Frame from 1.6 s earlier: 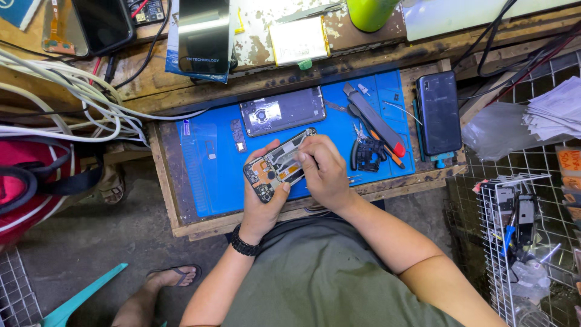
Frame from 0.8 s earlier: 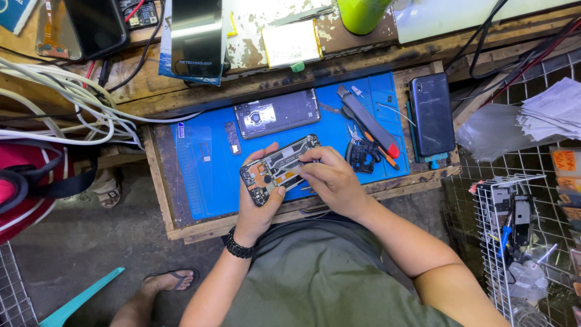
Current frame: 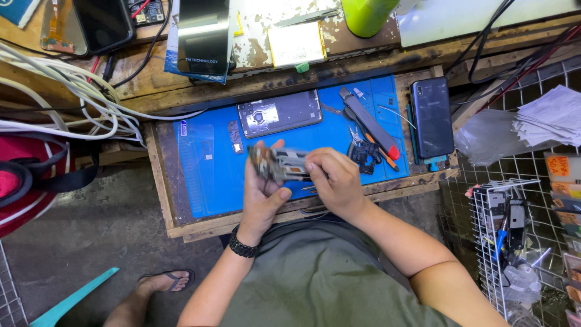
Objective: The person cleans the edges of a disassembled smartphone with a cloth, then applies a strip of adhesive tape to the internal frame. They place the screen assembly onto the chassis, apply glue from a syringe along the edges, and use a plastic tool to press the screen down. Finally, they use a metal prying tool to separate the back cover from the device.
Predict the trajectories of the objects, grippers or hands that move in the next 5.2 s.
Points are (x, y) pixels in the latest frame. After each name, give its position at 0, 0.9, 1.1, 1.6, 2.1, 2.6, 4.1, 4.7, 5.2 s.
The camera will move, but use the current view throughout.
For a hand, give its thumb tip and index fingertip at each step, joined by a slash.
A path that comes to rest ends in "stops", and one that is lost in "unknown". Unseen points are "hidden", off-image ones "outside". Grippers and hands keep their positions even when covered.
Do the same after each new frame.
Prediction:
disassembled smartphone with black screen: (281, 165) (276, 170) (276, 169) (277, 171) (275, 173) (273, 174) (276, 174) stops
left hand: (287, 192)/(262, 144) (290, 173)/(269, 139) (291, 174)/(268, 139) (293, 177)/(270, 142) (291, 180)/(271, 142) (295, 180)/(268, 142) (294, 183)/(275, 144) (267, 169)/(283, 143) (275, 170)/(285, 145)
right hand: (308, 163)/(311, 162) (299, 172)/(299, 173) (299, 171)/(300, 173) (300, 169)/(302, 171) (297, 182)/(296, 178) (300, 186)/(298, 177) (303, 183)/(301, 179) (292, 196)/(293, 188) (296, 188)/(300, 189)

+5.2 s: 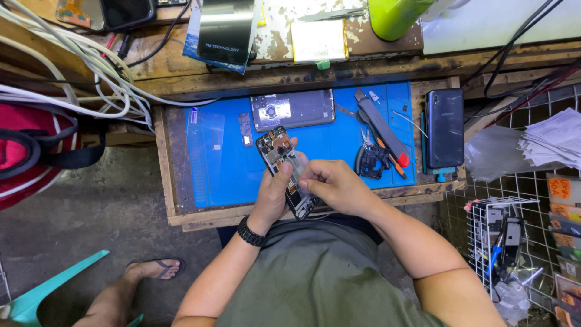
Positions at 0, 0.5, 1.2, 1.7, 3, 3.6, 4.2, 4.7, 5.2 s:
left hand: (285, 164)/(294, 141) (281, 167)/(296, 142) (275, 171)/(294, 140) (275, 170)/(296, 140) (276, 170)/(297, 140) (274, 169)/(297, 141) (258, 167)/(298, 142) (263, 163)/(301, 146) (270, 164)/(305, 151)
right hand: (303, 184)/(306, 186) (305, 189)/(304, 187) (305, 180)/(303, 170) (307, 177)/(308, 171) (305, 180)/(305, 152) (301, 181)/(305, 154) (299, 171)/(296, 160) (293, 173)/(290, 163) (294, 171)/(297, 164)

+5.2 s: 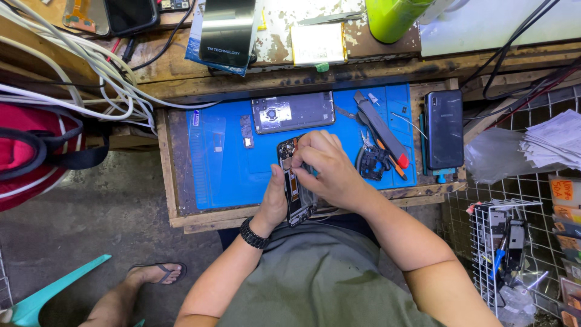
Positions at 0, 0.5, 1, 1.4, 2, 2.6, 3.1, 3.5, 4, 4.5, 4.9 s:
disassembled smartphone with black screen: (293, 182) (296, 183) (296, 181) (297, 184) (297, 183) (294, 182) (292, 178) (286, 175) (276, 173) (270, 172) (271, 174)
left hand: (272, 166)/(307, 153) (275, 165)/(313, 160) (277, 164)/(310, 157) (280, 166)/(314, 157) (281, 167)/(313, 160) (275, 166)/(308, 151) (272, 162)/(302, 152) (257, 166)/(306, 161) (249, 180)/(286, 148) (243, 186)/(255, 137) (243, 192)/(253, 141)
right hand: (296, 172)/(299, 165) (297, 172)/(301, 166) (298, 173)/(299, 166) (300, 175)/(303, 167) (299, 174)/(300, 168) (298, 180)/(298, 173) (299, 179)/(295, 172) (312, 218)/(306, 217) (318, 206)/(306, 194) (312, 204)/(310, 189) (316, 201)/(317, 191)

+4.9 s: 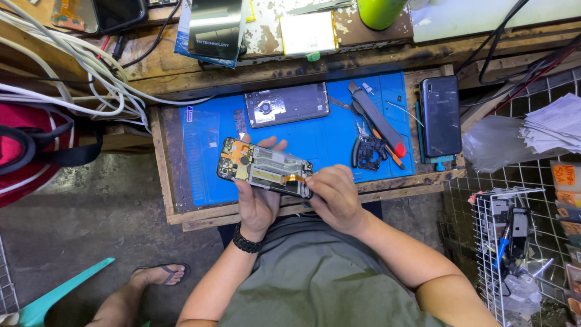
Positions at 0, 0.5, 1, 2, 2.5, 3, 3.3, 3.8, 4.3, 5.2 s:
disassembled smartphone with black screen: (265, 168) (283, 157) (288, 152) (294, 150) (294, 149) (294, 151) (296, 151) (296, 149) (296, 149) (298, 157)
white glue tube with needle tip: outside outside outside outside outside outside outside outside outside (374, 110)
left hand: (236, 185)/(246, 136) (262, 181)/(238, 152) (269, 177)/(242, 151) (285, 175)/(276, 135) (290, 175)/(275, 133) (289, 175)/(272, 133) (287, 175)/(269, 132) (282, 177)/(266, 132) (269, 177)/(255, 127) (280, 189)/(251, 135)
right hand: (312, 194)/(311, 183) (325, 148)/(321, 137) (321, 139)/(320, 126) (316, 150)/(321, 123) (315, 164)/(317, 127) (314, 164)/(317, 128) (314, 164)/(318, 128) (412, 58)/(424, 39) outside (366, 122)/(373, 102)

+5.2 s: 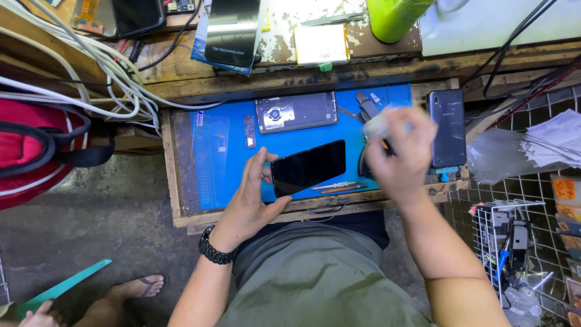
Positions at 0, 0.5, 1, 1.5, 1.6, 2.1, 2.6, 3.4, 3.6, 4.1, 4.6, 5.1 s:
white glue tube with needle tip: (385, 125) (328, 165) (324, 167) (322, 163) (321, 162) (320, 160) (321, 165) (320, 162) (319, 162) (324, 155) (338, 155) (352, 155)
right hand: (375, 135)/(383, 117) (330, 175)/(319, 158) (322, 178)/(311, 160) (321, 172)/(309, 157) (322, 171)/(309, 156) (322, 171)/(309, 154) (320, 174)/(308, 159) (320, 172)/(307, 158) (320, 172)/(307, 157) (326, 169)/(313, 150) (339, 169)/(326, 149) (350, 167)/(338, 148)

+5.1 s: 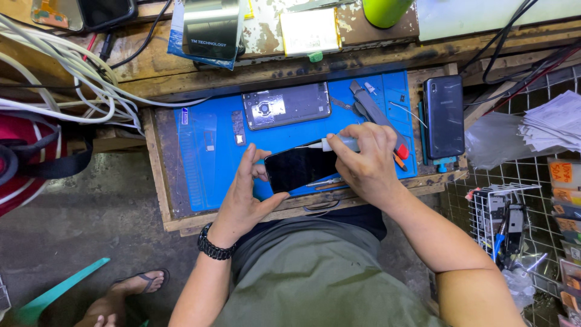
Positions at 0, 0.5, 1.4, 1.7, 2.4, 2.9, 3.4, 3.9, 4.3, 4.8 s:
white glue tube with needle tip: (343, 144) (353, 143) (376, 139) (385, 139) (394, 143) (396, 148) (397, 155) (393, 141) (395, 149) (398, 160)
right hand: (342, 155)/(329, 136) (352, 153)/(341, 135) (372, 150)/(363, 132) (381, 149)/(373, 129) (389, 151)/(382, 132) (389, 158)/(384, 139) (393, 166)/(386, 145) (388, 152)/(382, 132) (389, 160)/(384, 139) (392, 173)/(386, 152)

